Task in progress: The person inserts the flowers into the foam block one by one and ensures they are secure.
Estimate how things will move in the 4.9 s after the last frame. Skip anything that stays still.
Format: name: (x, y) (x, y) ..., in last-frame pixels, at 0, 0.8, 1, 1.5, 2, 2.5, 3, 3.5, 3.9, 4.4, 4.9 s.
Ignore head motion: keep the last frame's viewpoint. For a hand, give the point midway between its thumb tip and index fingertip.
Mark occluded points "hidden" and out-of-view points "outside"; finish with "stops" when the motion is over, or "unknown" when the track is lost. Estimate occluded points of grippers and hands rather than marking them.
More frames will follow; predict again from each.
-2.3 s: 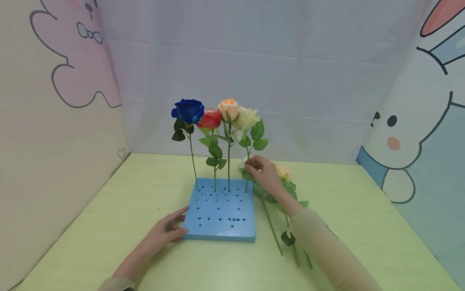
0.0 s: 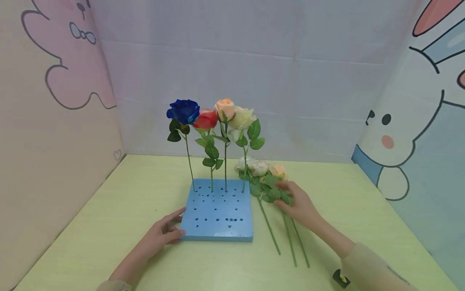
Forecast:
large peach rose: (288, 197) (288, 197) (288, 197) (288, 197) (288, 199) (292, 197) (297, 187) (300, 169) (300, 152) (289, 137) (271, 131)
right hand: (275, 193) (288, 207) (289, 210) (289, 219) (291, 219) (296, 217) (300, 205) (300, 187) (299, 173) (287, 163) (270, 163)

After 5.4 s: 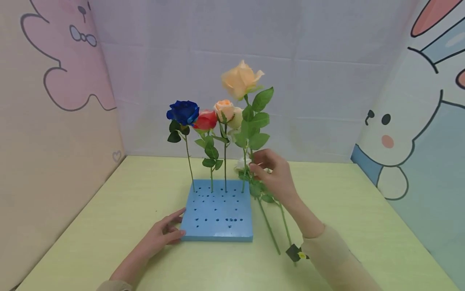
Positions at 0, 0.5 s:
large peach rose: (250, 129) (222, 139)
right hand: (249, 163) (219, 172)

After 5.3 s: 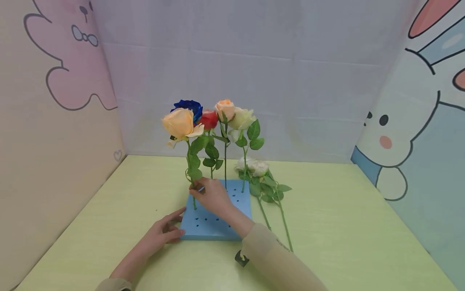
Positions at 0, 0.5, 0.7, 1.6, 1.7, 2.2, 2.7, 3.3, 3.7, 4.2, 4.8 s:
right hand: (189, 192) (189, 191) (189, 191) (190, 188) (192, 188) (204, 188) (222, 186) (244, 187) (259, 190) (272, 197) (276, 202)

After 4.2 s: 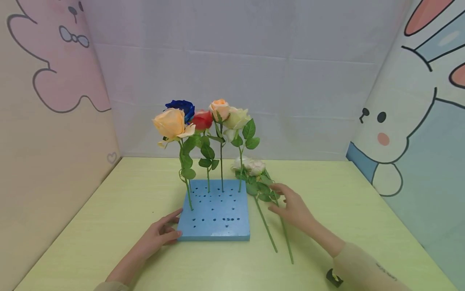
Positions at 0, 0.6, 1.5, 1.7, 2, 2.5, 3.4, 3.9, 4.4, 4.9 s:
pale pink rose: (276, 198) (276, 198) (279, 198) (280, 199) (281, 199) (283, 199) (293, 169) (294, 151) (276, 142) (249, 142)
right hand: (269, 196) (273, 201) (278, 208) (281, 207) (283, 206) (283, 205) (292, 177) (291, 164) (271, 160) (243, 165)

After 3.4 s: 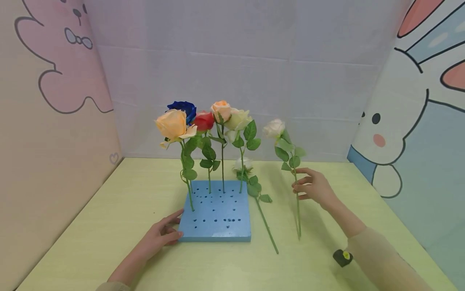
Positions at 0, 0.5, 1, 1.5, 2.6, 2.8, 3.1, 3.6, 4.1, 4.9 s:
pale pink rose: (294, 171) (295, 152) (278, 144) (250, 143) (215, 152) (213, 152) stops
right hand: (293, 178) (292, 165) (272, 161) (245, 166) (210, 172) (208, 172) (206, 178) (206, 177) (206, 177) (205, 184)

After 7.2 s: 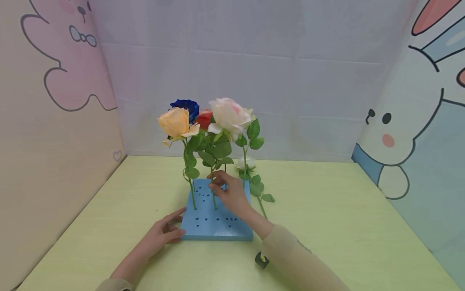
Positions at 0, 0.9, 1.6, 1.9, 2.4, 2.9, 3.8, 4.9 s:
white rose: (259, 200) (259, 200) (259, 200) (259, 200) (259, 200) (260, 199) (270, 197) (280, 162)
right hand: (207, 182) (214, 185) (232, 187) (242, 189) (253, 196) (257, 201) (269, 201) (281, 173)

